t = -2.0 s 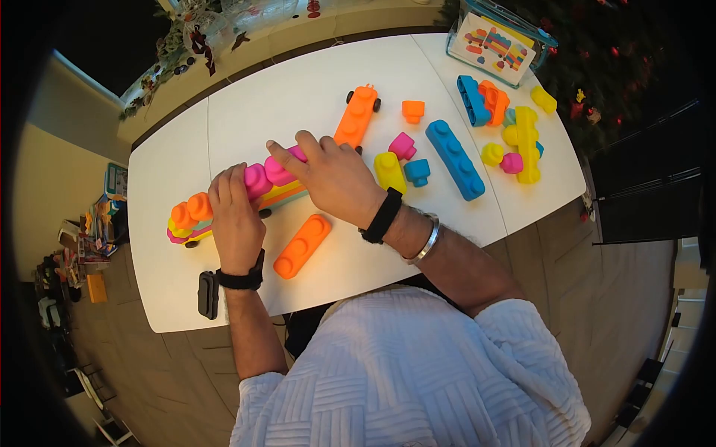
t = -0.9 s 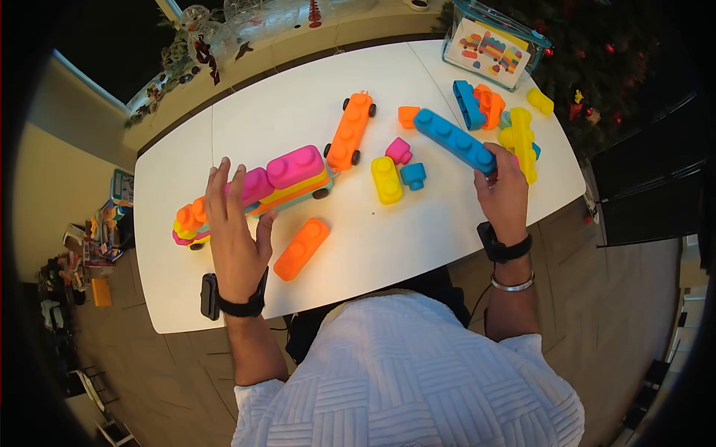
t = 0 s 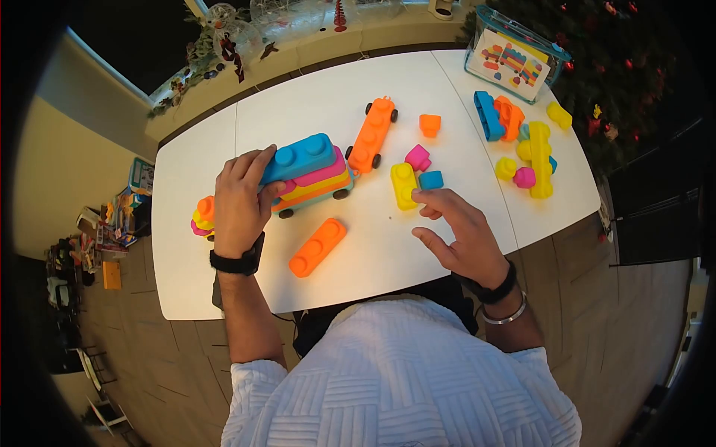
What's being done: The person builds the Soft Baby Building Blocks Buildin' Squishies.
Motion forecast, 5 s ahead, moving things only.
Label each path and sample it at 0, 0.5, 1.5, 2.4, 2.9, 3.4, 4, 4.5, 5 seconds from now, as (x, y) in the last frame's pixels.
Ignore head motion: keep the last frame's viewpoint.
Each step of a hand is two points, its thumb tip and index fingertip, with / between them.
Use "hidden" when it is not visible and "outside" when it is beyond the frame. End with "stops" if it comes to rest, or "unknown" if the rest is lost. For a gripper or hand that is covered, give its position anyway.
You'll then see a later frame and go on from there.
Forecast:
long blue four-stud block: (291, 161) (291, 161) (299, 160) (293, 162) (277, 164) stops
small orange one-stud block: (430, 125) (430, 125) (430, 125) (434, 120) (335, 209) (226, 175) (230, 173) (241, 177) (241, 177)
left hand: (282, 182)/(272, 143) (279, 186)/(278, 141) (283, 188)/(284, 142) (291, 193)/(276, 138) (340, 229)/(332, 198) (231, 183)/(219, 156) (228, 181)/(224, 155) (243, 187)/(244, 157) (247, 187)/(243, 157)
right hand: (419, 229)/(416, 191) (420, 221)/(419, 184) (413, 199)/(411, 175) (429, 149)/(424, 122) (351, 263)/(337, 189) (327, 188)/(299, 142) (319, 201)/(287, 155) stops

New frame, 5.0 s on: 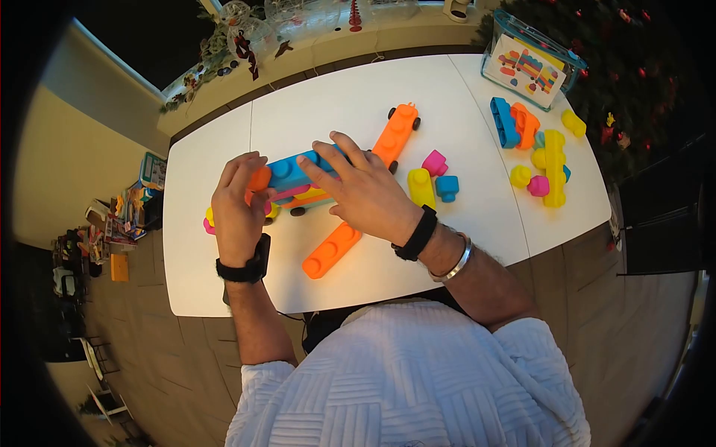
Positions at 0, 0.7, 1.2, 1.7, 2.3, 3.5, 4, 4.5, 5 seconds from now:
orange wheeled base: (395, 135) (395, 135) (401, 124) (390, 137) (390, 148) (402, 160) stops
blue three-stud block: (503, 122) (503, 122) (503, 122) (503, 122) (503, 122) (501, 114) (458, 104) (388, 140) (384, 147)
multicolored stacked block wagon: (302, 197) (302, 197) (302, 197) (315, 182) (315, 173) stops
left hand: (265, 188)/(262, 158) (274, 185)/(252, 147) (273, 183)/(249, 149) (277, 177)/(248, 148) (283, 170)/(250, 145) (332, 263)/(315, 225) (333, 256)/(316, 234) (334, 255)/(316, 235) (335, 254)/(314, 228)

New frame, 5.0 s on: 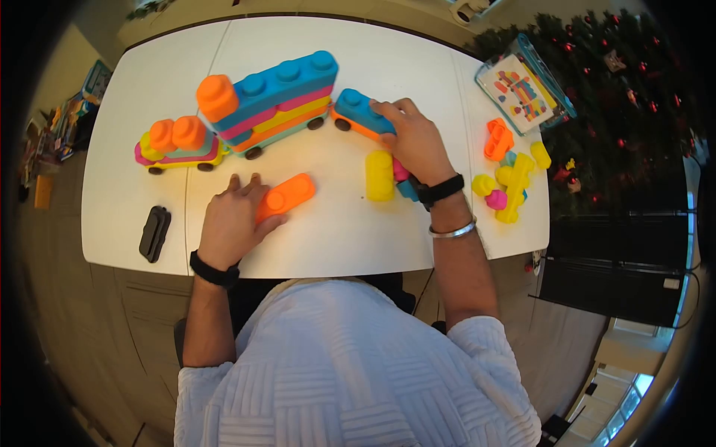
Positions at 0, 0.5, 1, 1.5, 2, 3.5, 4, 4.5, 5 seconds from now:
long yellow four-stud block: (515, 188) (515, 188) (517, 182) (464, 158) (443, 158) stops
small yellow one-stud block: (506, 175) (506, 175) (506, 175) (506, 175) (505, 169) (414, 137) (420, 137) (412, 138) (412, 138)
right hand: (383, 134)/(374, 103) (472, 143)/(493, 123) (505, 194)/(522, 194) (459, 175)/(477, 164) (496, 164)/(516, 158) (415, 142)/(413, 117) (413, 144)/(419, 114) (485, 134)/(508, 122) (479, 142)/(485, 120)

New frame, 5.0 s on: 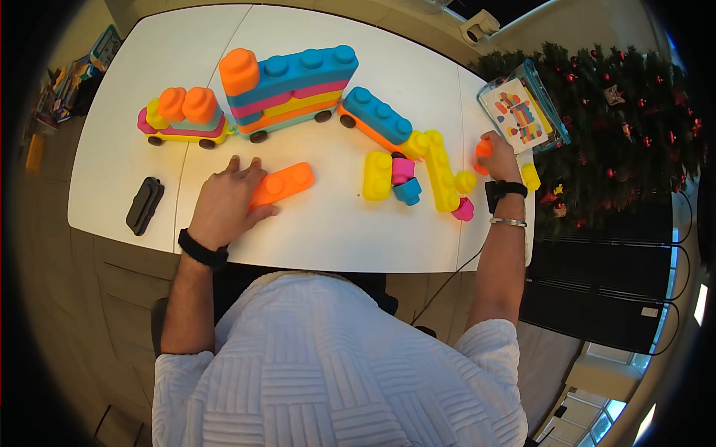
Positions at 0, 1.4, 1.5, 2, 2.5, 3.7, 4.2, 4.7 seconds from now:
orange two-stud block: (483, 153) (355, 96) (358, 94) (373, 99) stops
orange two-stud block: (496, 159) (496, 159) (496, 159) (489, 151) (488, 141) (405, 125) stops
right hand: (475, 157)/(483, 137) (335, 120)/(358, 72) (334, 114)/(358, 62) (487, 127)/(502, 120) (482, 146)/(497, 132) (397, 141)/(420, 103) (406, 197)/(419, 175) (465, 188)/(475, 173)

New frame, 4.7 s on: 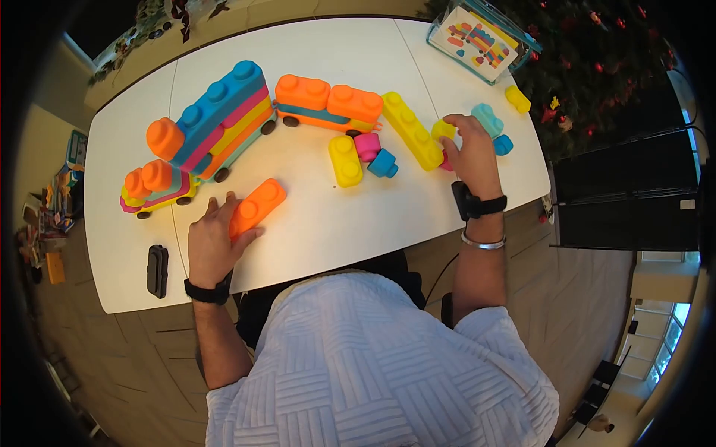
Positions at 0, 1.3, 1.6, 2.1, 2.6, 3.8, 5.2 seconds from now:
small yellow one-stud block: (443, 131) (340, 92) stops
yellow two-stud block: (346, 161) (346, 161) (346, 161) (346, 161) (337, 155) (297, 79) (310, 86)
small blue one-stud block: (502, 145) (502, 145) (502, 145) (502, 145) (502, 145) (502, 145) (421, 111)
left hand: (258, 228)/(233, 191) (260, 229)/(234, 192) (258, 228)/(232, 190) (259, 228)/(233, 191) (279, 224)/(263, 172) (293, 91)/(312, 58) (307, 100)/(319, 56)
right hand: (439, 138)/(444, 118) (345, 87)/(337, 75) (350, 93)/(340, 76) (393, 143)/(397, 125) (346, 175)/(357, 162) (474, 131)/(487, 129) (417, 119)/(435, 92)

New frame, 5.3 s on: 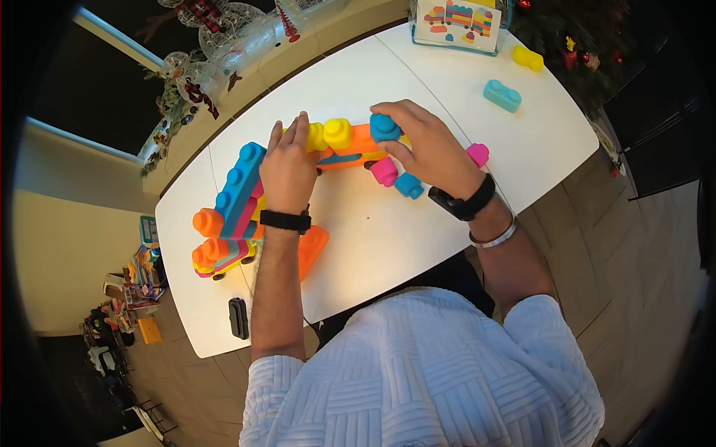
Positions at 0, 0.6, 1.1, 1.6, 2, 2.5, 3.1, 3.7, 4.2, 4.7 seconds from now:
long yellow four-stud block: (417, 136) (417, 136) (413, 126) (303, 113) (301, 132) (306, 125) (307, 127) stops
small blue one-stud block: (385, 127) (366, 129) stops
light teal two-stud block: (502, 96) (502, 96) (502, 96) (502, 96) (502, 96) (502, 96) (502, 96) (496, 92) (278, 119) (287, 128)
left hand: (316, 151)/(304, 112) (321, 149)/(303, 111) (324, 154)/(297, 113) (342, 227)/(327, 200) (348, 239)/(334, 212) stops
right hand: (384, 142)/(378, 108) (375, 152)/(361, 106) (429, 146)/(430, 117) (331, 124)/(311, 89) (329, 141)/(303, 116) (340, 138)/(311, 111) (334, 157)/(308, 108) (497, 100)/(497, 70) (304, 119)/(282, 92) (314, 127)/(288, 104)

